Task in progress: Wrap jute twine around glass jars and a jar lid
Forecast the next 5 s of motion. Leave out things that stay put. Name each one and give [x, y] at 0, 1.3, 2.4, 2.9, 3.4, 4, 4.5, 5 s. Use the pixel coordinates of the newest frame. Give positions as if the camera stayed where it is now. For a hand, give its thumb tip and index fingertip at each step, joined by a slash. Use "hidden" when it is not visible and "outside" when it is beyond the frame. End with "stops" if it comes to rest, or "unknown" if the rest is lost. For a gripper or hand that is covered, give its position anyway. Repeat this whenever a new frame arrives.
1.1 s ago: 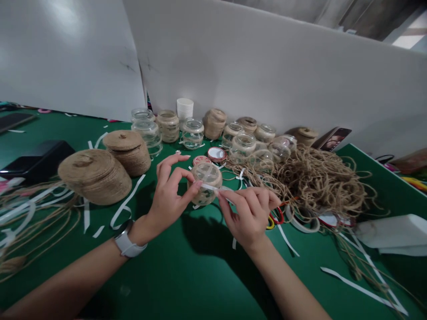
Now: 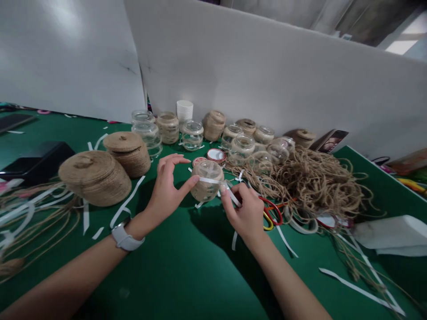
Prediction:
twine-wrapped glass jar: [207, 180] [209, 188] [203, 184] [205, 187] [208, 190] [207, 191] [211, 187] [211, 187]
thin roll of double-sided tape: [231, 196] [238, 187] [235, 182] [240, 181] [246, 184] [244, 185] [241, 187] [246, 180]
left hand: [196, 176]/[188, 164] [217, 193]/[214, 171] [210, 186]/[206, 162] [213, 189]/[208, 165] [215, 194]/[212, 170] [215, 195]/[213, 171] [225, 192]/[210, 153] [223, 189]/[210, 168]
right hand: [222, 189]/[230, 200] [230, 187]/[235, 198] [229, 189]/[228, 195] [231, 188]/[232, 191] [232, 197]/[233, 198] [233, 196]/[239, 205] [231, 196]/[239, 206] [232, 188]/[238, 196]

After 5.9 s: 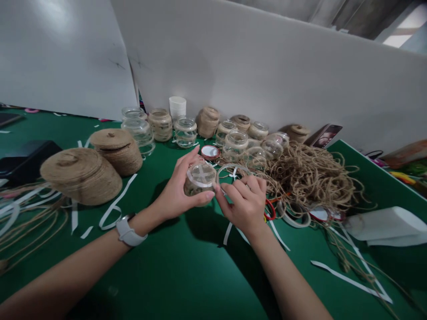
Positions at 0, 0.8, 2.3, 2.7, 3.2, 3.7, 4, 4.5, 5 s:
left hand: [213, 192]/[200, 148] [209, 189]/[203, 158] [208, 191]/[205, 161] [209, 192]/[210, 165] [198, 181]/[189, 140] [210, 193]/[198, 155] [209, 191]/[199, 153] [210, 196]/[207, 161] [215, 195]/[202, 152]
right hand: [217, 186]/[222, 192] [224, 181]/[226, 186] [224, 183]/[228, 189] [221, 182]/[224, 187] [218, 187]/[221, 189] [219, 188]/[219, 189] [222, 185]/[223, 189] [220, 185]/[222, 190] [218, 186]/[223, 193]

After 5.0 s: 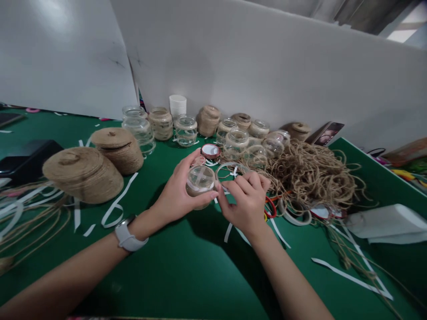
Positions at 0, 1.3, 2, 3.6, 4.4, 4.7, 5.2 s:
twine-wrapped glass jar: [201, 185] [201, 186] [198, 183] [202, 184] [211, 181] [216, 180] [215, 181]
long white tape backing strip: hidden hidden hidden [205, 186] [217, 182] [220, 178] [217, 178]
left hand: [216, 193]/[203, 150] [208, 193]/[209, 160] [210, 185]/[203, 156] [206, 191]/[194, 151] [204, 182]/[194, 162] [203, 183]/[199, 189] [201, 184]/[196, 190]
right hand: [219, 184]/[224, 191] [221, 180]/[224, 185] [222, 182]/[224, 189] [263, 185]/[252, 181] [198, 194]/[220, 166] [206, 192]/[227, 164] [206, 191]/[226, 164]

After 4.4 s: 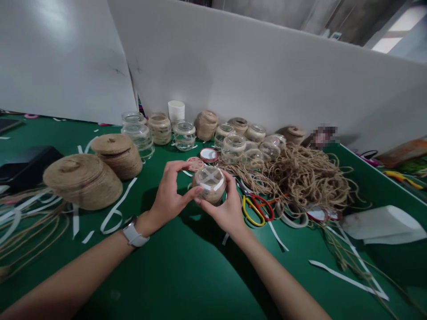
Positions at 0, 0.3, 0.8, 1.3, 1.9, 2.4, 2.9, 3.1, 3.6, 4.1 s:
long white tape backing strip: [215, 187] [217, 183] [215, 183] [208, 179] [213, 180] [214, 180] [220, 181] [220, 181] [218, 183] [190, 172]
left hand: [202, 187]/[193, 167] [202, 188]/[197, 194] [200, 189]/[195, 195] [194, 189]/[194, 195] [199, 187]/[197, 193] [199, 186]/[197, 193] [181, 166]/[182, 172] [183, 164]/[188, 179] [194, 168]/[188, 184] [179, 154]/[171, 170]
right hand: [197, 199]/[218, 170] [205, 196]/[225, 169] [204, 196]/[224, 169] [202, 196]/[219, 169] [205, 196]/[223, 168] [206, 195]/[224, 169] [206, 196]/[228, 169] [206, 196]/[229, 169] [205, 197]/[227, 170] [211, 199]/[213, 174]

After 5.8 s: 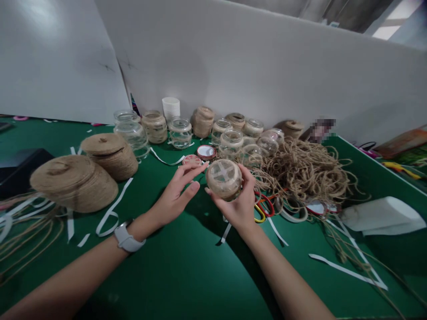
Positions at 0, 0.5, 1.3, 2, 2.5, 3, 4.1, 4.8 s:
twine-wrapped glass jar: [223, 179] [218, 184] [214, 186] [207, 192] [203, 195] [203, 194] [207, 185] [207, 185]
left hand: [199, 183]/[208, 164] [207, 204]/[209, 178] [195, 185]/[206, 170] [203, 200]/[207, 172] [206, 210]/[215, 180] [207, 212]/[212, 183] [208, 200]/[196, 169] [207, 200]/[195, 168]
right hand: [209, 190]/[239, 165] [206, 196]/[229, 168] [202, 199]/[225, 169] [198, 206]/[217, 176] [196, 210]/[213, 178] [195, 210]/[214, 176] [253, 178]/[249, 172] [265, 158]/[262, 159]

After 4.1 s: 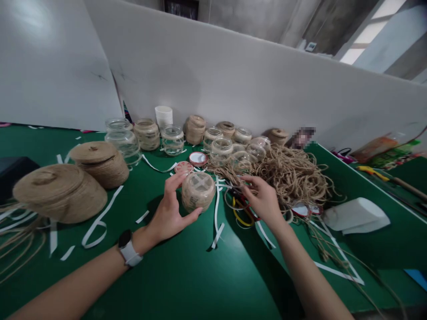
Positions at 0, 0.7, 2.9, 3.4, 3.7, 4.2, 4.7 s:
jute twine strand: hidden [252, 168] hidden [226, 176] [216, 188] [203, 199] [202, 194]
left hand: [200, 207]/[188, 176] [198, 207]/[187, 176] [200, 208]/[187, 175] [188, 196]/[176, 170] [204, 197]/[205, 172] [199, 204]/[202, 192] [194, 195]/[198, 194]
right hand: [243, 184]/[239, 179] [254, 165]/[252, 166] unknown

